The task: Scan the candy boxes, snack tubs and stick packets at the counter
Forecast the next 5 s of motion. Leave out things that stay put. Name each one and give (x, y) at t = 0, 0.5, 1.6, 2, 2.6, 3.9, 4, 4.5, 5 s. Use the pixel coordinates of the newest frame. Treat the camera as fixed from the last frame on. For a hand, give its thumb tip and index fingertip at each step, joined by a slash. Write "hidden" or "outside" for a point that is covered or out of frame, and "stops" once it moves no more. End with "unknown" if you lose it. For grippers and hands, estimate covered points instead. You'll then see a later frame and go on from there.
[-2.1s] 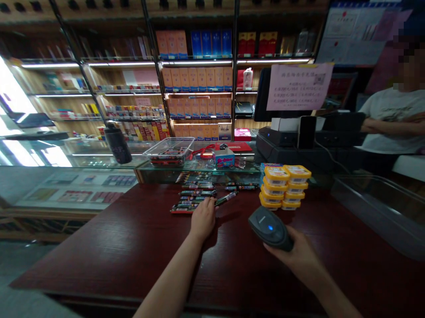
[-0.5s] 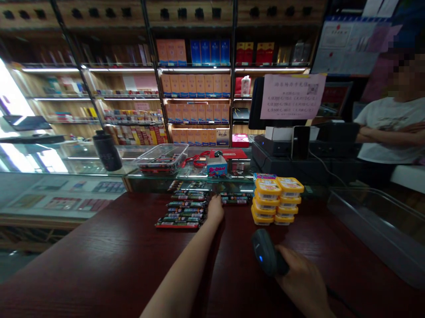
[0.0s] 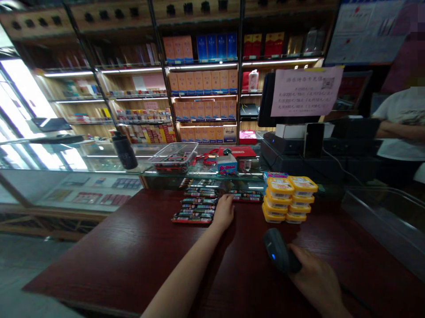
gray barcode scanner: (280, 251) (280, 255) (264, 259) (267, 258) (274, 254) (274, 252) (271, 251) (263, 249) (275, 246)
dark green stick packet: (191, 221) (195, 225) (227, 222) (227, 221) (242, 206) (246, 203) stops
dark green stick packet: (193, 216) (193, 216) (193, 216) (193, 216) (193, 216) (219, 221) (222, 219) (224, 218) (228, 217)
left hand: (231, 207)/(235, 197) (176, 229)/(184, 220) (216, 234)/(220, 228) (218, 235)/(221, 226) (229, 210)/(233, 207) (208, 229)/(211, 224) (215, 228)/(217, 224) (219, 227)/(220, 224) (218, 229)/(223, 222)
right hand: (291, 261)/(284, 250) (291, 266)/(285, 255) (257, 280)/(256, 266) (275, 274)/(270, 261) (289, 265)/(279, 250) (286, 265)/(276, 251) (280, 263)/(273, 250) (260, 265)/(258, 253) (286, 261)/(280, 250)

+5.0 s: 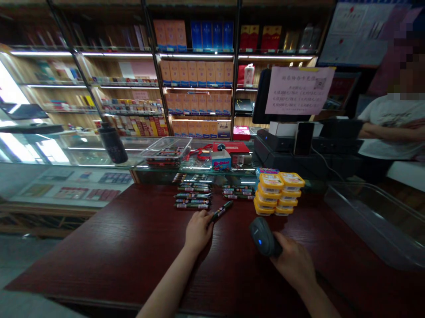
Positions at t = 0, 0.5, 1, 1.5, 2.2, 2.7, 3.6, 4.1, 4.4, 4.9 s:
gray barcode scanner: (264, 237) (265, 240) (267, 243) (267, 244) (262, 243) (254, 244) (262, 239) stops
dark green stick packet: (221, 211) (237, 202) (236, 203) (236, 203) (236, 203) (236, 203) hidden hidden hidden hidden
dark green stick packet: (192, 206) (192, 206) (192, 206) (193, 209) (226, 214) (226, 213) (231, 198) (238, 189) hidden hidden
left hand: (211, 222)/(216, 216) (228, 207)/(230, 203) (207, 209)/(211, 203) (182, 212)/(187, 203) (213, 221)/(218, 215) (214, 218)/(216, 215) (215, 205)/(219, 202) (225, 193)/(230, 186) (202, 198)/(207, 192) (181, 200)/(185, 196)
right hand: (274, 249)/(268, 240) (277, 250)/(270, 240) (278, 251)/(272, 241) (279, 252)/(273, 242) (270, 256)/(265, 244) (249, 256)/(250, 252) (272, 249)/(266, 240) stops

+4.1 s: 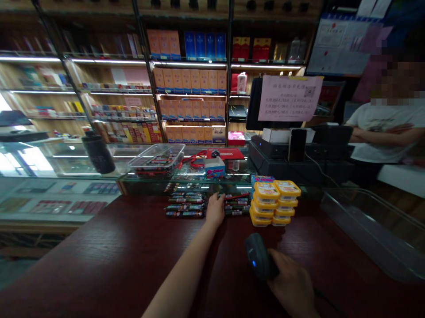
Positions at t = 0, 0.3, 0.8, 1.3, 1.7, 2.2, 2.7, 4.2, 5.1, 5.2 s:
gray barcode scanner: (260, 257) (262, 257) (261, 258) (261, 258) (259, 261) (262, 266) (261, 254) stops
dark green stick packet: (184, 214) (184, 214) (183, 221) (216, 238) (219, 237) (221, 235) (225, 223) (233, 215) (233, 215) hidden
dark green stick packet: hidden hidden hidden hidden hidden hidden hidden (199, 203) (206, 212) (213, 223)
left hand: (221, 204)/(225, 195) (195, 211)/(201, 204) (173, 213)/(178, 209) (204, 229)/(206, 229) (211, 235)/(207, 240) (213, 237)/(209, 241) (209, 232)/(211, 228) (196, 202)/(199, 199) (195, 219)/(198, 216) (201, 233)/(205, 230)
right hand: (272, 267)/(265, 255) (273, 268)/(268, 256) (273, 269)/(267, 256) (274, 271)/(267, 257) (256, 281)/(257, 269) (260, 287)/(262, 282) (270, 263)/(266, 256) stops

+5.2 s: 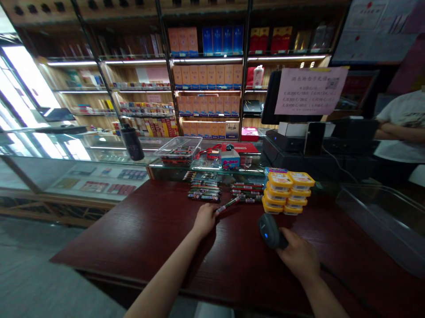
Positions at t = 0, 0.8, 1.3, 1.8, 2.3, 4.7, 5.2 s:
dark green stick packet: (228, 205) (229, 211) (230, 203) (248, 187) (247, 187) hidden hidden
dark green stick packet: (203, 197) (203, 197) (203, 197) (203, 197) (203, 197) (232, 210) (243, 206)
left hand: (217, 213)/(220, 211) (221, 218)/(220, 215) (218, 209)/(221, 205) (240, 192)/(240, 187) (239, 200)/(236, 185) (223, 220)/(222, 218) (230, 210)/(231, 207)

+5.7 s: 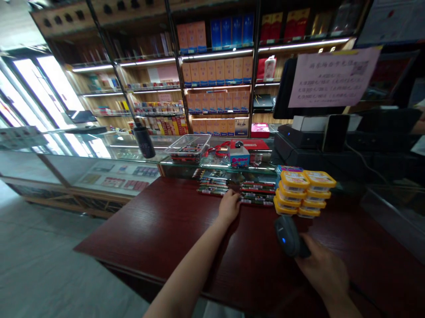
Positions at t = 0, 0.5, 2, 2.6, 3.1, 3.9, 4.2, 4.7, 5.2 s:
gray barcode scanner: (290, 237) (288, 234) hidden (287, 234) (287, 234) (286, 233) (286, 234) (279, 236) (255, 239)
dark green stick packet: (212, 192) (212, 194) (244, 210) (248, 208) (253, 203) (254, 207) stops
red and black stick packet: hidden hidden (215, 188) (215, 188) (215, 188) (215, 192) (215, 192) (216, 211) (215, 210)
left hand: (238, 201)/(240, 197) (199, 195)/(203, 195) (234, 218)/(235, 215) (235, 214)/(236, 210) (243, 205)/(240, 196) (203, 191)/(206, 190) (202, 196)/(205, 193) (208, 219)/(209, 217) (208, 215)/(209, 215)

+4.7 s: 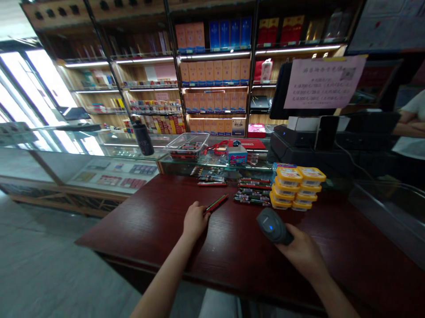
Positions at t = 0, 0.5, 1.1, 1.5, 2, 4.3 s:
gray barcode scanner: (274, 226) (253, 228) (250, 226) (271, 228) (276, 225) (257, 217)
red and black stick packet: (216, 204) (214, 203) (215, 203) (226, 196) (252, 186) hidden
red and black stick packet: (212, 184) (212, 184) (212, 184) (212, 184) (212, 184) (221, 198)
left hand: (208, 212)/(208, 211) (208, 209)/(209, 209) (209, 212)/(209, 210) (215, 201)/(217, 197) (242, 189)/(242, 183) (213, 206)/(214, 204)
right hand: (276, 238)/(275, 230) (248, 241)/(248, 233) (254, 238)/(253, 230) (285, 236)/(277, 224) (287, 232)/(282, 223) (253, 229)/(254, 224)

